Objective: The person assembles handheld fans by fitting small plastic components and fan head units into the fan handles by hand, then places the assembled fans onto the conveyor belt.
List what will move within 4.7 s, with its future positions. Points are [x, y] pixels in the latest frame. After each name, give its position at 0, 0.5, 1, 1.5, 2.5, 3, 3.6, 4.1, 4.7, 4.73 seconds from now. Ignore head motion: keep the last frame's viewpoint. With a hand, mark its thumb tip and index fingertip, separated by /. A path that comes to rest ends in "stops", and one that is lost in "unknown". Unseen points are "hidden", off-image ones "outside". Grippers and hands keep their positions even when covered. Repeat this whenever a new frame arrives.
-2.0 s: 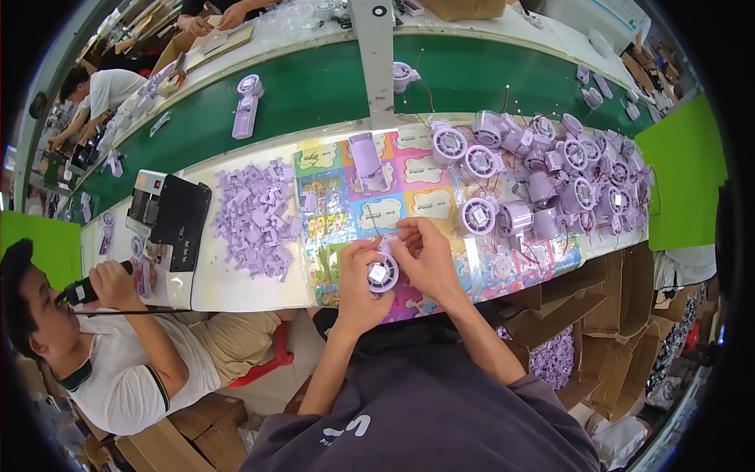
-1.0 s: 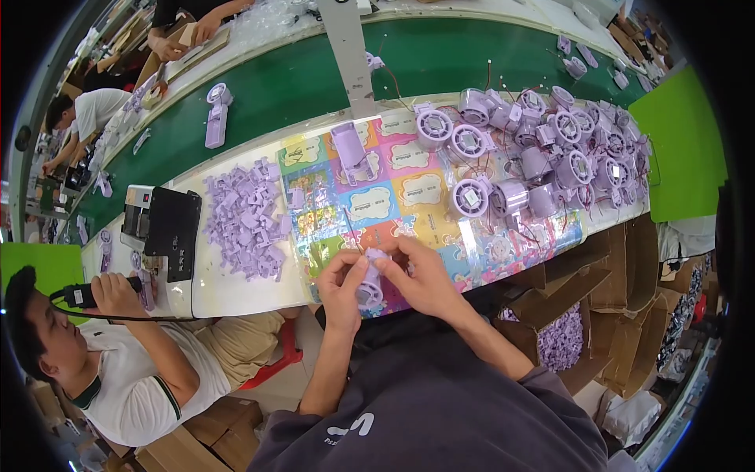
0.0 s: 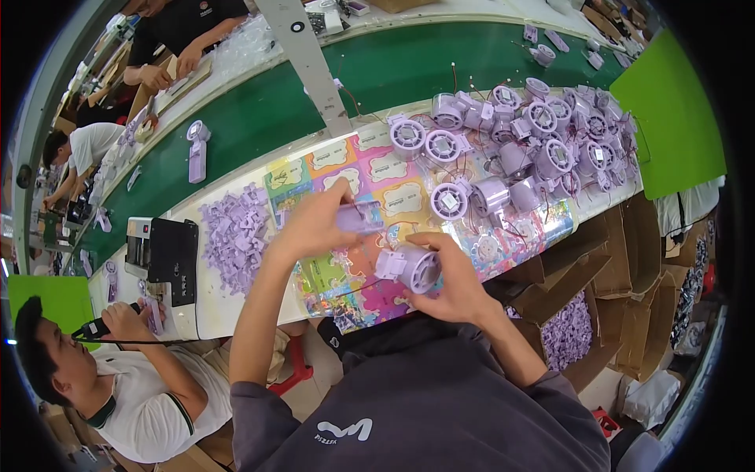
purple fan head: [414, 268] [407, 265] [402, 257] [255, 112] [215, 116] stops
purple fan handle: [357, 217] [366, 260] [360, 258] [252, 151] [221, 145] stops
purple fan head: [337, 84] [337, 84] [337, 84] [337, 84] [273, 136] [307, 277] [310, 278] [328, 275] [377, 272] [378, 275]
small purple plastic clip: [283, 221] [283, 221] [283, 221] [283, 221] [283, 221] [283, 221] [342, 251] [344, 265] [388, 256] [388, 258]
left hand: [352, 234]/[349, 197] [373, 282]/[371, 240] [377, 267]/[374, 243] [253, 139]/[249, 145] [283, 153]/[279, 129] [333, 281]/[324, 252] [330, 282]/[315, 250] [341, 285]/[329, 256] [378, 281]/[372, 259] [379, 281]/[372, 261]
right hand: [411, 292]/[416, 240] [423, 282]/[397, 235] [424, 271]/[391, 226] [398, 263]/[397, 254] [395, 260]/[395, 253] [305, 221]/[300, 204] [349, 262]/[336, 245] [353, 277]/[332, 260] [386, 270]/[391, 232] [386, 270]/[389, 234]

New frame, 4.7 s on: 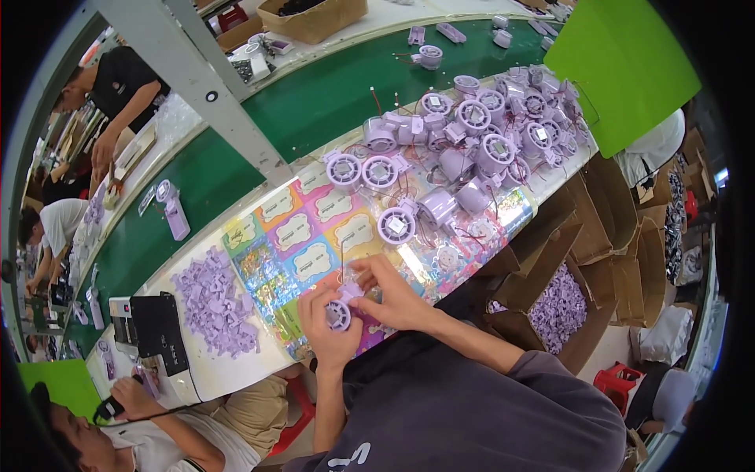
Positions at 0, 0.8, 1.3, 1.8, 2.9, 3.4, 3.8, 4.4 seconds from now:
purple fan head: [339, 314] [341, 334] [343, 337] [414, 175] hidden hidden hidden hidden
small purple plastic clip: [352, 291] [351, 313] [354, 315] [432, 151] hidden hidden hidden hidden
purple fan head: [427, 57] [427, 57] [427, 57] [427, 57] [396, 68] [362, 50] [256, 261] [283, 324]
left hand: [350, 314]/[337, 297] [344, 319]/[338, 317] [343, 322]/[339, 318] [324, 304]/[322, 296] [326, 302]/[322, 295] [326, 301]/[324, 294] [333, 301]/[303, 289] [339, 298]/[301, 284]
right hand: [354, 302]/[349, 268] [349, 325]/[342, 304] [356, 330]/[348, 312] [436, 146]/[434, 137] [412, 70]/[401, 52] [379, 61]/[368, 36] [317, 249]/[316, 204] [253, 309]/[241, 291]

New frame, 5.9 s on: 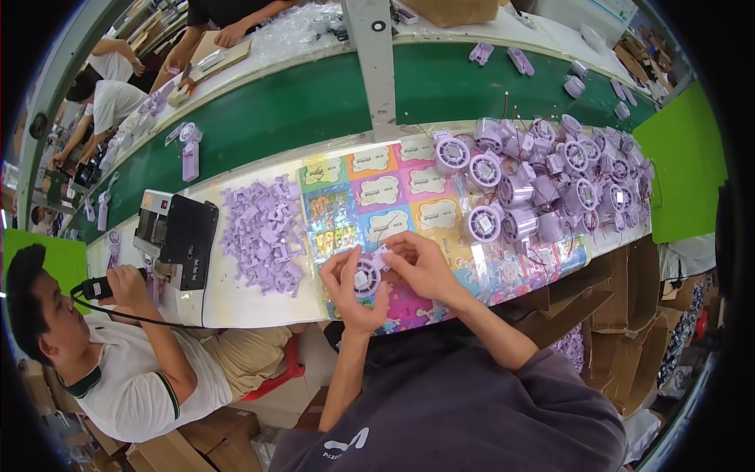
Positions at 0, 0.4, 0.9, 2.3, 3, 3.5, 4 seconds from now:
purple fan head: [366, 276] [382, 275] [383, 296] [380, 283] [368, 290] stops
small purple plastic clip: [382, 256] [398, 257] [401, 281] [391, 255] [375, 261] stops
left hand: [382, 281]/[361, 250] [389, 269]/[386, 258] [389, 282]/[389, 274] [319, 324]/[317, 315] [323, 392]/[330, 390] [344, 406]/[351, 402] [348, 380]/[353, 376]
right hand: [387, 256]/[387, 246] [403, 267]/[400, 245] [402, 297]/[399, 273] [394, 267]/[396, 247] [384, 269]/[387, 250] [385, 271]/[386, 254] [382, 270]/[380, 253]

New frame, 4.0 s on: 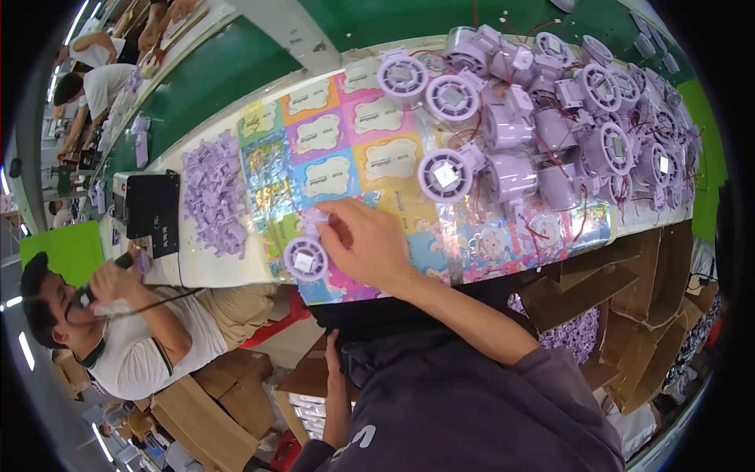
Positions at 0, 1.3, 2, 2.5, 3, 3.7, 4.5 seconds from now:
purple fan head: [306, 257] [311, 246] [331, 237] [358, 228] [352, 239] [332, 222] [280, 167]
small purple plastic clip: [314, 219] [319, 211] [338, 204] [366, 192] [359, 202] [327, 191] hidden
left hand: [332, 332]/[341, 326] [239, 276]/[240, 278] [290, 211]/[287, 212] [352, 199]/[358, 199] [343, 205]/[347, 209] [308, 194]/[324, 197] [232, 43]/[232, 35]
right hand: [320, 230]/[318, 210] [328, 216]/[332, 200] [346, 210]/[349, 193] [371, 198]/[371, 181] [365, 212]/[362, 199] [340, 241]/[352, 207] [267, 190]/[287, 145]

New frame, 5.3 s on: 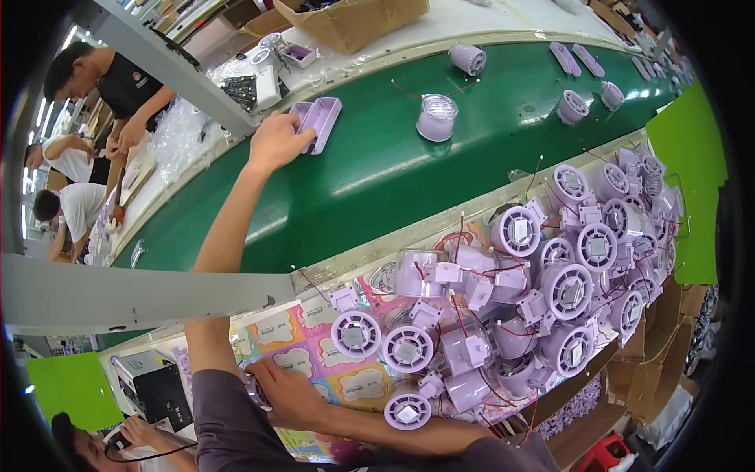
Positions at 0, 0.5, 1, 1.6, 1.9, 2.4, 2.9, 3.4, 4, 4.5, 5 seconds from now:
purple fan head: [258, 387] [247, 391] [298, 431] [358, 446] [352, 457] [337, 458] [329, 461] outside [199, 245] [165, 253] [165, 253]
small purple plastic clip: hidden hidden [287, 414] [344, 417] [343, 423] [327, 439] [320, 441] [313, 455] hidden hidden hidden
purple fan handle: [301, 118] [267, 233] [249, 372] [315, 439] [322, 434] [309, 457] [301, 460] outside [204, 293] [183, 287] [183, 287]
purple fan handle: [322, 123] [186, 236] [275, 368] [300, 368] [300, 368] [300, 368] [300, 368] [300, 368] [300, 368] [300, 368] [309, 371]
purple fan head: [407, 412] [407, 412] [407, 412] [407, 412] [407, 412] [407, 412] [407, 412] [407, 412] [408, 393] [408, 411] [400, 411]
left hand: [309, 130]/[292, 132] [182, 252]/[181, 249] [274, 359]/[262, 352] [312, 421]/[302, 401] [330, 423]/[319, 404] [330, 444]/[315, 420] [330, 442]/[322, 418] [324, 458]/[321, 434] [200, 269]/[207, 274] [207, 267]/[199, 254] [302, 374]/[312, 356]
right hand: [259, 407]/[250, 367] [248, 408]/[247, 370] [301, 429]/[297, 406] [366, 429]/[353, 411] [365, 436]/[348, 422] [368, 442]/[318, 443] [362, 442]/[309, 448] [371, 457]/[313, 467] [400, 402]/[395, 391] [403, 413]/[400, 400] [400, 414]/[402, 396]

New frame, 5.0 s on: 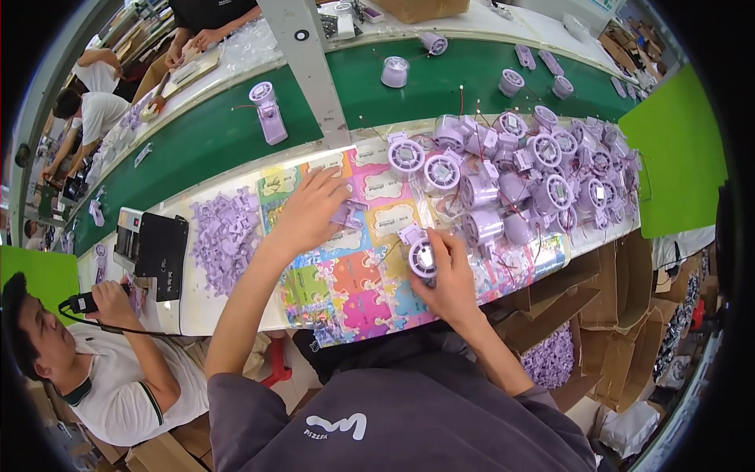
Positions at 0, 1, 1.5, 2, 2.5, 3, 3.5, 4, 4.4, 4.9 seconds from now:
purple fan handle: [346, 212] [371, 267] [311, 241] [278, 137] [272, 119] stops
purple fan head: [423, 257] [419, 264] [350, 216] [289, 101] [272, 87] stops
purple fan head: [394, 72] [394, 72] [394, 72] [394, 72] [394, 72] [350, 178] [313, 280] stops
left hand: [334, 222]/[353, 197] [384, 282]/[383, 250] [329, 242]/[328, 225] [285, 119]/[276, 132] [345, 67]/[337, 57] [299, 85]/[300, 71] [328, 276]/[311, 252] [308, 268]/[307, 258] stops
right hand: [418, 275]/[430, 233] [421, 278]/[402, 250] [400, 252]/[402, 211] [387, 252]/[387, 236] [384, 257]/[383, 239] [382, 255]/[383, 239] [373, 230]/[371, 221] [267, 208]/[255, 198] [297, 198]/[300, 191] [342, 247]/[337, 231]

